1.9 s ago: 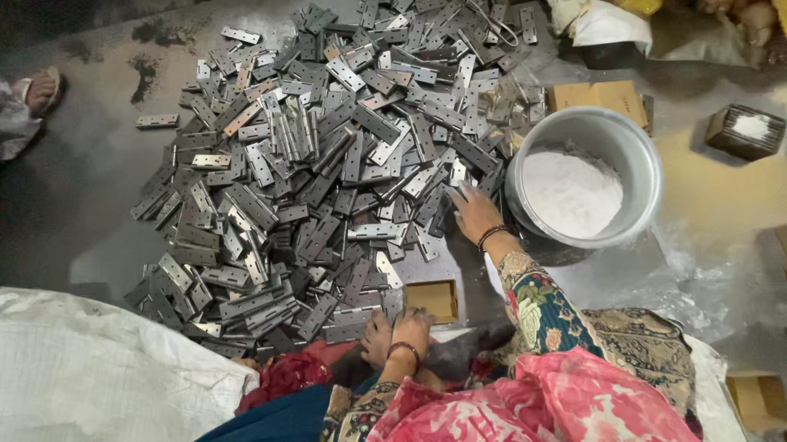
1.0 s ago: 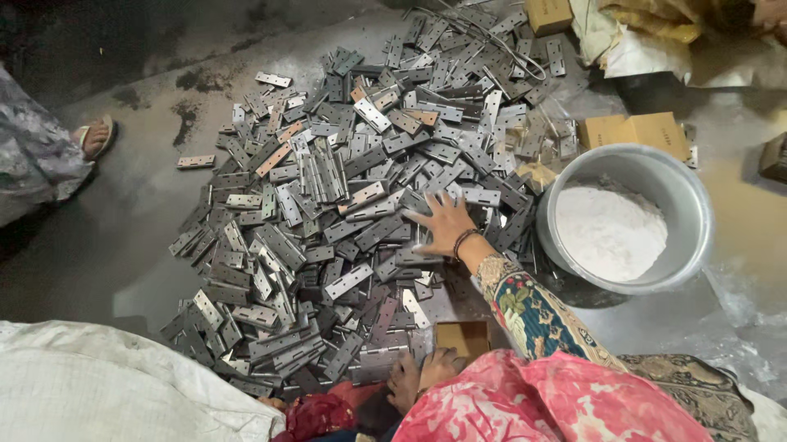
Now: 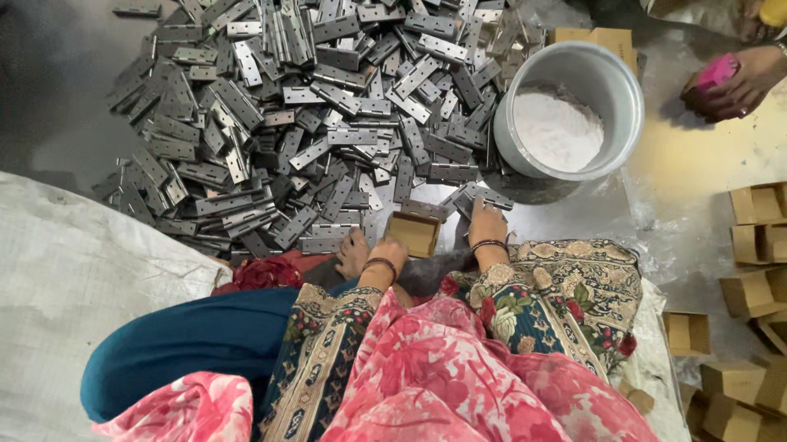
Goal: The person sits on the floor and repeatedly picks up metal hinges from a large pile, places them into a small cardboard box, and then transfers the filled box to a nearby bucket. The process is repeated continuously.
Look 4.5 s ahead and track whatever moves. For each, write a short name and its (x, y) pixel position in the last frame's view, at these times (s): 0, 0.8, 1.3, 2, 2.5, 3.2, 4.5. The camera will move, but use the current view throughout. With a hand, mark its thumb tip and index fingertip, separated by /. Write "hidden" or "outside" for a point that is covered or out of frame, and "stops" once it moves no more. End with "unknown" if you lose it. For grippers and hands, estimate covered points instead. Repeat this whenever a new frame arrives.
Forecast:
left hand: (400, 252)/(398, 250) (404, 256)/(406, 244) (403, 260)/(401, 250) (403, 249)/(407, 234) (406, 264)/(400, 247) (404, 254)/(402, 244) (400, 255)/(402, 237)
right hand: (474, 222)/(477, 209) (425, 254)/(422, 251) (431, 216)/(436, 211) (421, 246)/(419, 245) (461, 220)/(461, 204) (446, 228)/(443, 228) (430, 244)/(431, 242)

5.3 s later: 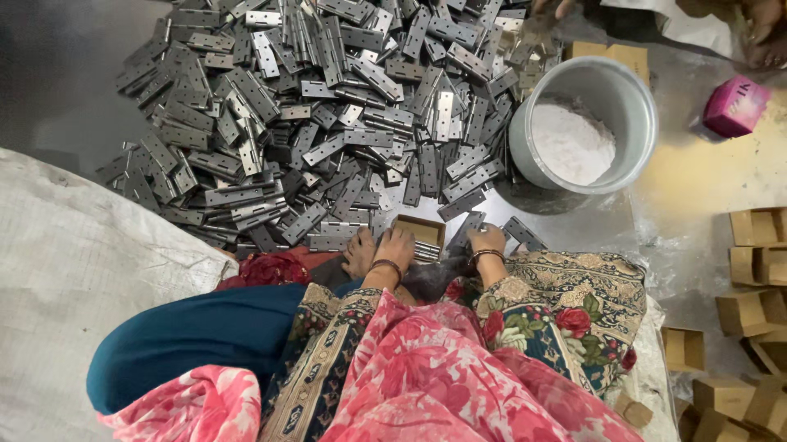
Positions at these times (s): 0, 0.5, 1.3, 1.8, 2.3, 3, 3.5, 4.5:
metal hinge: (494, 234) (494, 234) (469, 218) (416, 226) hidden hidden hidden hidden
metal hinge: (466, 231) (418, 223) hidden hidden hidden hidden hidden hidden
metal hinge: (461, 205) (461, 205) (461, 205) (461, 205) (461, 205) (461, 205) (461, 205) (443, 211)
right hand: (467, 229)/(479, 226) (432, 241)/(429, 241) (481, 224)/(482, 221) (423, 234)/(423, 234) (493, 213)/(497, 209) (423, 214)/(426, 206) (427, 243)/(418, 228) (456, 225)/(461, 222)

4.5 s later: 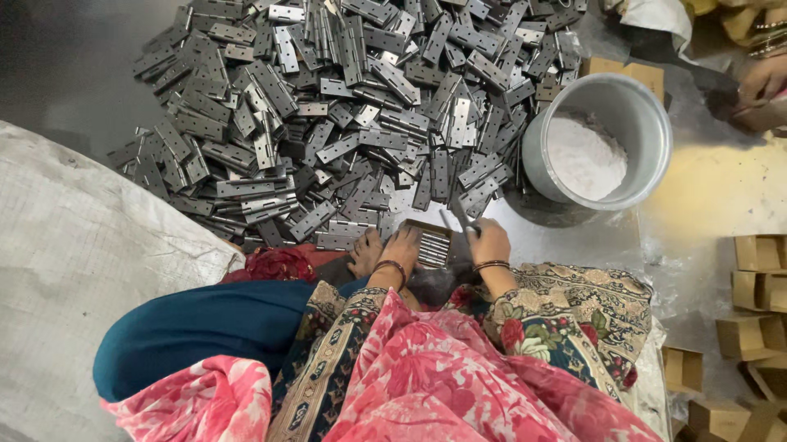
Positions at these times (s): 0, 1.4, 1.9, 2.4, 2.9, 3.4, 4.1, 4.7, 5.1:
metal hinge: hidden (500, 211) (490, 216) (489, 210) (491, 214) (451, 220) (452, 216) hidden hidden
left hand: (418, 263)/(418, 228) (409, 252)/(413, 237) (412, 248)/(412, 231) (418, 262)/(415, 222) (419, 266)/(414, 228) (415, 257)/(414, 230) (417, 250)/(417, 233) (402, 244)/(402, 217) (413, 226)/(407, 216)
right hand: (469, 229)/(474, 226) (471, 223)/(470, 216) (429, 233)/(428, 228) (496, 216)/(510, 208) (485, 228)/(523, 211) (446, 236)/(459, 205) (439, 239)/(460, 207) (442, 234)/(440, 222) (433, 237)/(439, 224)

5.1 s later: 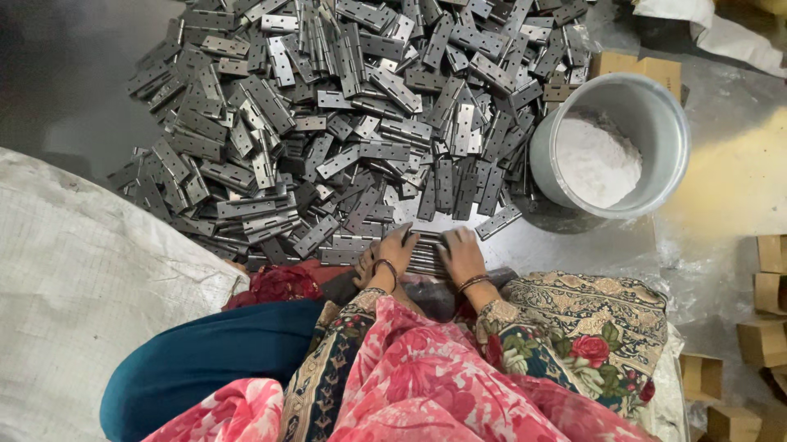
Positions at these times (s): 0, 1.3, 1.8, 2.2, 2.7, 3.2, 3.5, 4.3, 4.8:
small cardboard box: (425, 254) (437, 258) (437, 249) (437, 249) (437, 249) (437, 249) (435, 252) (573, 240) (762, 128)
left hand: (417, 237)/(411, 226) (423, 254)/(420, 231) (428, 261)/(428, 226) (414, 244)/(422, 222) (406, 236)/(405, 215) stops
right hand: (438, 249)/(444, 236) (456, 248)/(463, 237) (575, 168)/(574, 158) (564, 181)/(557, 174) (589, 161)/(591, 156) (441, 242)/(440, 230) (446, 259)/(433, 231) (559, 272)/(527, 251) (646, 231)/(648, 228)

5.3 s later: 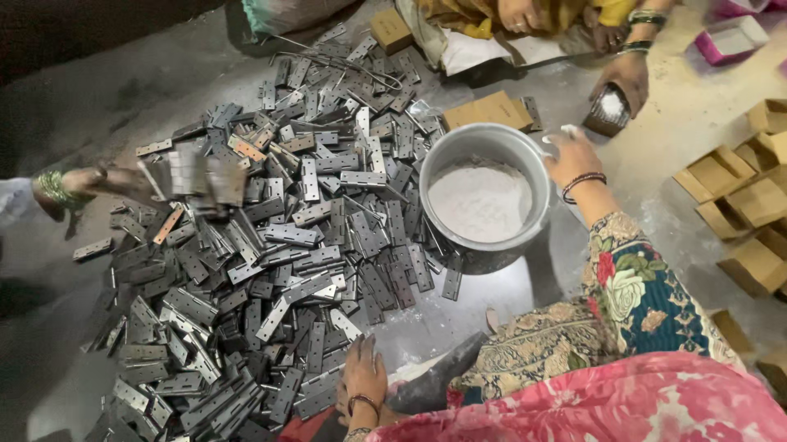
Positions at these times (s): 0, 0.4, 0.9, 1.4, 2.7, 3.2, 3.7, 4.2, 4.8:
small cardboard box: (498, 110) (490, 103) (477, 71) (399, 349) (406, 358) (387, 346) (318, 325) (358, 310) (435, 288)
shiny metal hinge: hidden hidden hidden hidden (456, 305) (480, 329) (465, 331) (473, 326) (543, 303)
left hand: (378, 355)/(371, 337) (384, 351)/(375, 329) (377, 346)/(368, 322) (371, 356)/(358, 333) (405, 386)/(408, 382) (368, 376)/(368, 376) (267, 385)/(279, 369) (301, 376)/(312, 364) (429, 317)/(428, 317)
right hand: (545, 157)/(548, 136) (496, 114)/(506, 95) (480, 90)/(490, 66) (402, 314)/(418, 312) (460, 305)/(460, 301) (483, 315)/(476, 323) (470, 309)/(462, 317) (480, 299)/(466, 302) (552, 300)/(528, 288)

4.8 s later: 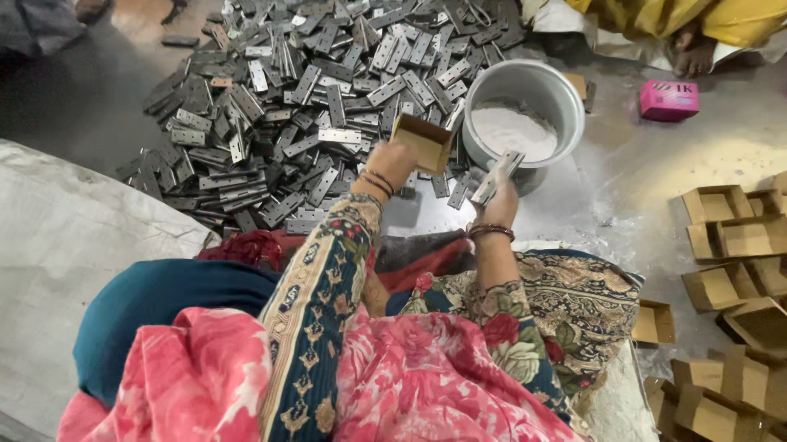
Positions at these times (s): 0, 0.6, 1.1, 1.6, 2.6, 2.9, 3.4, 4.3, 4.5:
small cardboard box: (422, 144) (401, 201) (401, 201) (401, 201) (390, 206) (398, 212) stops
shiny metal hinge: (496, 179) (480, 177) (463, 179) (464, 185) (449, 186) (422, 201) hidden hidden hidden
metal hinge: (460, 190) (460, 190) (460, 190) (460, 190) (460, 190) (460, 190) (460, 190) (414, 198) (397, 225)
dark grey and red cloth: (418, 254) (395, 235) (372, 254) (371, 259) (394, 265) stops
left hand: (406, 164)/(405, 166) (423, 254)/(420, 243) (424, 269)/(421, 258) (382, 264)/(377, 252) (381, 229)/(388, 220) (389, 232)/(392, 230) (391, 230)/(395, 222) (389, 233)/(391, 230) (388, 233)/(390, 228)
right hand: (503, 175)/(490, 167) (488, 172)/(476, 169) (470, 175)/(455, 170) (470, 181)/(457, 177) (453, 188)/(453, 189) (424, 203)/(428, 201) (405, 232)/(408, 231) (419, 197)/(422, 191) (410, 229)/(410, 231)

